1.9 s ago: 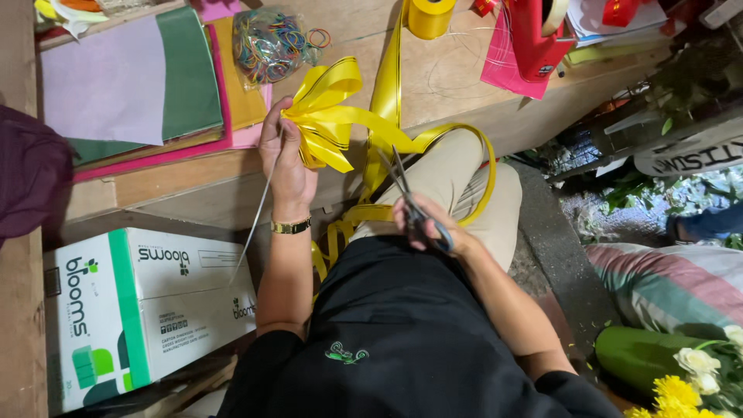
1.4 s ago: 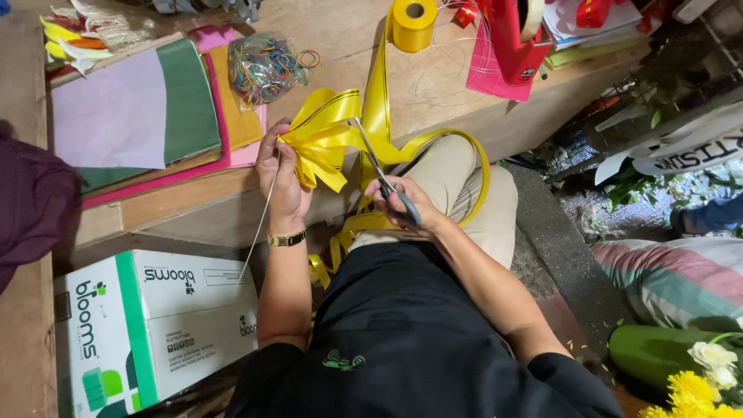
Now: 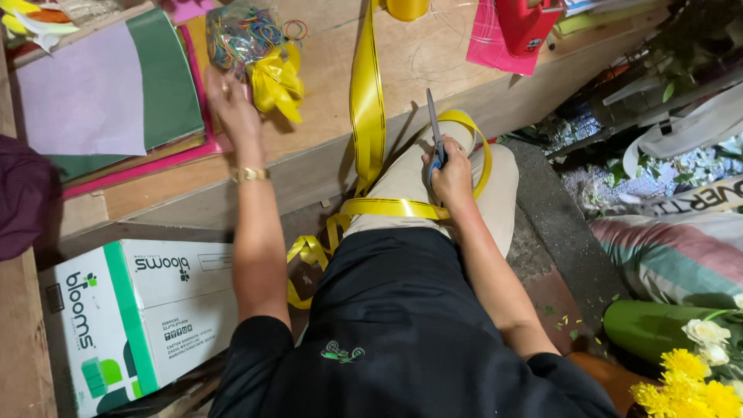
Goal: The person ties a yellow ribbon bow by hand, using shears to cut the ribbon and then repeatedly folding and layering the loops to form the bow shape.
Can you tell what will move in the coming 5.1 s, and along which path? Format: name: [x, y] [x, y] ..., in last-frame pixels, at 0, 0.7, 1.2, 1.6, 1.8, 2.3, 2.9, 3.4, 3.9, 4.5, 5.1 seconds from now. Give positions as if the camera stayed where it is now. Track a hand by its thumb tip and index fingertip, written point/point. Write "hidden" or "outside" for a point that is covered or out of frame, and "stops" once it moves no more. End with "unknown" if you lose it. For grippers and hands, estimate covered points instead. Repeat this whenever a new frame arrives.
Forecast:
blue-handled scissors: [437, 142] [407, 80] [415, 99] stops
long yellow satin ribbon: [395, 208] [397, 211] [424, 213] [398, 201] [371, 202] [389, 238] [437, 160] [432, 171] [397, 188] [392, 135] [406, 146]
left hand: [229, 76]/[205, 67] [380, 198]/[376, 194] [391, 199]/[388, 197] [395, 163]/[394, 136] [374, 164]/[377, 131] [381, 243]/[416, 223] [397, 175]/[365, 140] [411, 196]/[360, 165] [246, 202]/[293, 148] [374, 152]/[371, 143] [403, 177]/[393, 161]
right hand: [427, 154]/[433, 149] [409, 107]/[401, 105] [473, 154]/[471, 147] [416, 245]/[396, 223] [419, 266]/[398, 214] [417, 238]/[420, 236] [515, 193]/[494, 185] [504, 205]/[482, 195] [514, 225]/[501, 203] [401, 169]/[407, 145] [406, 154]/[416, 155]

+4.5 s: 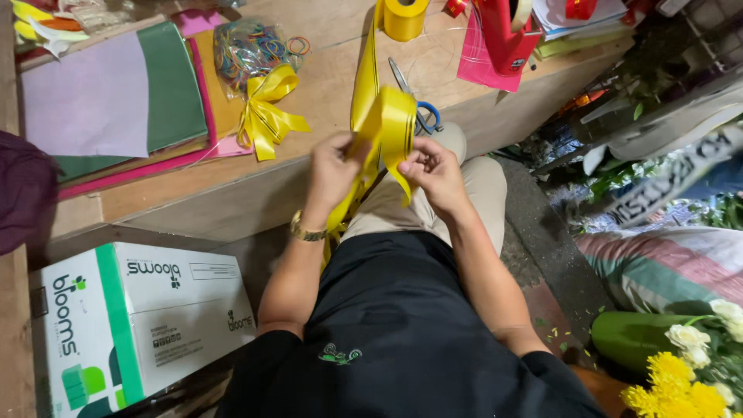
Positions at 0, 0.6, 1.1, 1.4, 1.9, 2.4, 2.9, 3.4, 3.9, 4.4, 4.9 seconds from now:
long yellow satin ribbon: [389, 134] [402, 144] [397, 133] [400, 134] [398, 137] [387, 147] [393, 143] [403, 165] [405, 162] [405, 151] [389, 138]
left hand: [372, 148]/[370, 140] [400, 171]/[390, 157] [387, 153]/[382, 147] [387, 156]/[384, 147] [386, 160]/[383, 157] [391, 158]/[383, 154] [392, 157]/[385, 157] [390, 158]/[389, 155] [388, 160]/[385, 154] [395, 160]/[391, 157] [383, 144]/[382, 127]
right hand: [397, 165]/[403, 144] [401, 153]/[411, 155] [394, 158]/[397, 153] [395, 152]/[399, 149] [394, 157]/[398, 152] [390, 157]/[396, 151] [390, 154]/[397, 148] [392, 158]/[399, 152] [396, 166]/[400, 157] [393, 160]/[396, 155] [408, 140]/[402, 139]

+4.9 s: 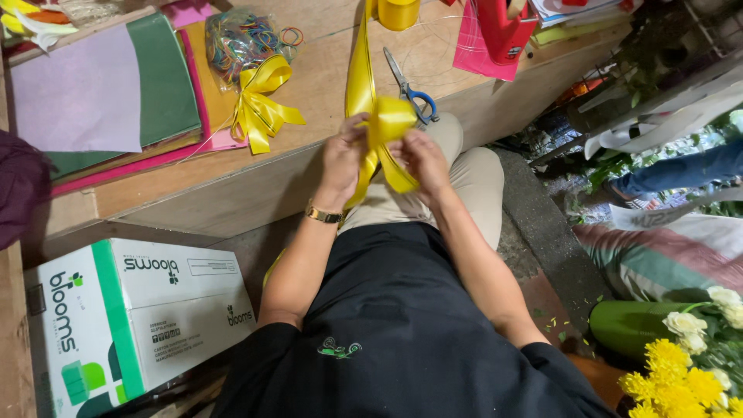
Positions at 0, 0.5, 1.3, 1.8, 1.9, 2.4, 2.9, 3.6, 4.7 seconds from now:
long yellow satin ribbon: [387, 134] [295, 100] [405, 159] [404, 150] [404, 150] [406, 150] [398, 137] stops
left hand: [381, 139]/[379, 122] [277, 103]/[262, 92] [389, 162]/[393, 155] [398, 167]/[397, 161] [398, 165]/[396, 161] [397, 161]/[397, 158] [384, 152]/[387, 149] [390, 152]/[390, 151] [381, 151]/[384, 154]
right hand: [406, 134]/[400, 134] [371, 204]/[369, 139] [398, 163]/[403, 146] [401, 156]/[407, 155] [403, 156]/[408, 153] [405, 157]/[412, 144] [393, 156]/[395, 149] [394, 149]/[401, 140] [397, 156]/[398, 148]

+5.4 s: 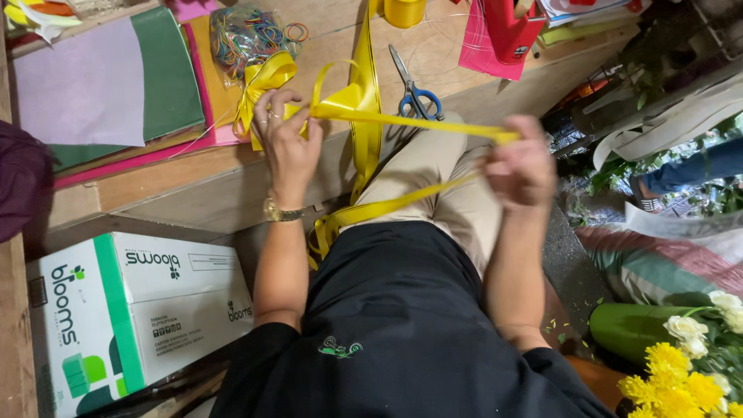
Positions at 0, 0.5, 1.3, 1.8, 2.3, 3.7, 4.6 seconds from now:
long yellow satin ribbon: [342, 107] [364, 132] [395, 135] [410, 135] [420, 138] [369, 120] [400, 158]
left hand: [313, 123]/[313, 119] [349, 143]/[354, 134] [383, 150]/[388, 142] [396, 149]/[397, 139] [397, 151]/[394, 143] [364, 121]/[364, 129] [393, 154]/[396, 155]
right hand: [503, 155]/[507, 115] [523, 131]/[575, 102] [405, 146]/[408, 147] [398, 147]/[408, 153] [402, 150]/[408, 139] [377, 173]/[375, 147] [633, 226]/[620, 255]

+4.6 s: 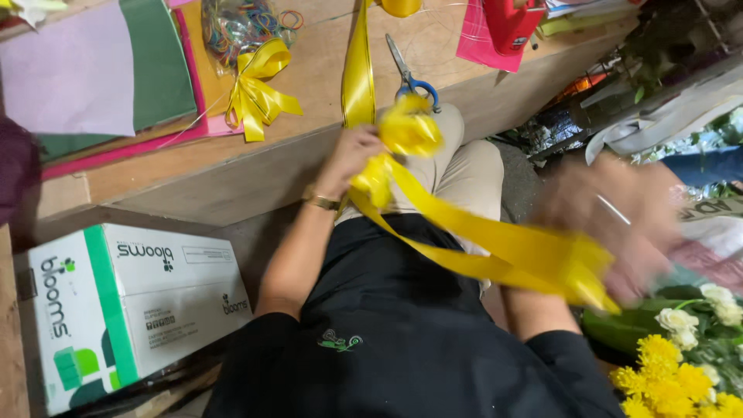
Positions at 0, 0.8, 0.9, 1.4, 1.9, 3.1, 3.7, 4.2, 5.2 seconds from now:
long yellow satin ribbon: [395, 151] [374, 135] [381, 138] [378, 134] [387, 133] [391, 133] [383, 138] [267, 116] [94, 240]
left hand: [389, 148]/[391, 149] [396, 149]/[387, 155] [398, 145]/[388, 150] [383, 144]/[374, 150] [391, 143]/[389, 145] [398, 153]/[391, 151] [393, 150]/[389, 154] [274, 108]/[261, 127] [153, 213]/[148, 181]
right hand: [626, 221]/[613, 250] [378, 184]/[385, 181] [400, 160]/[405, 158] [404, 151]/[408, 144] [395, 148]/[392, 145] [399, 150]/[395, 146] [400, 153]/[388, 140] [421, 133]/[413, 125] [248, 133]/[233, 126]

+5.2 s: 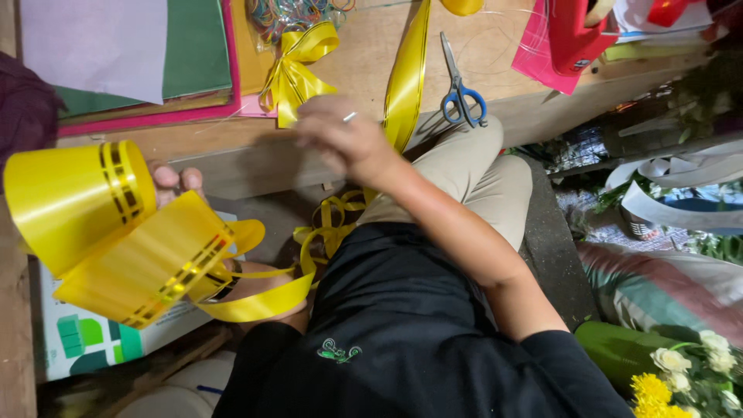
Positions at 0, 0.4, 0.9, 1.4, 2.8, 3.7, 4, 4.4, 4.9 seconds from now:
long yellow satin ribbon: [134, 238] [140, 228] [182, 180] [404, 164] [422, 174] [415, 181] [405, 201] [419, 187] [426, 164]
left hand: [196, 213]/[194, 177] [116, 244]/[123, 197] [191, 205]/[138, 181] [395, 183]/[379, 145] [426, 196]/[416, 176] [408, 181]/[408, 177] [407, 201]/[415, 176] [438, 187]/[429, 179] [425, 175]/[427, 163]
right hand: [308, 138]/[293, 127] [394, 80]/[390, 77] [273, 149]/[256, 148] [408, 181]/[418, 149] [418, 200]/[447, 160] [423, 191]/[427, 176] [413, 210]/[417, 201] [423, 193]/[433, 187] [429, 172]/[444, 169]

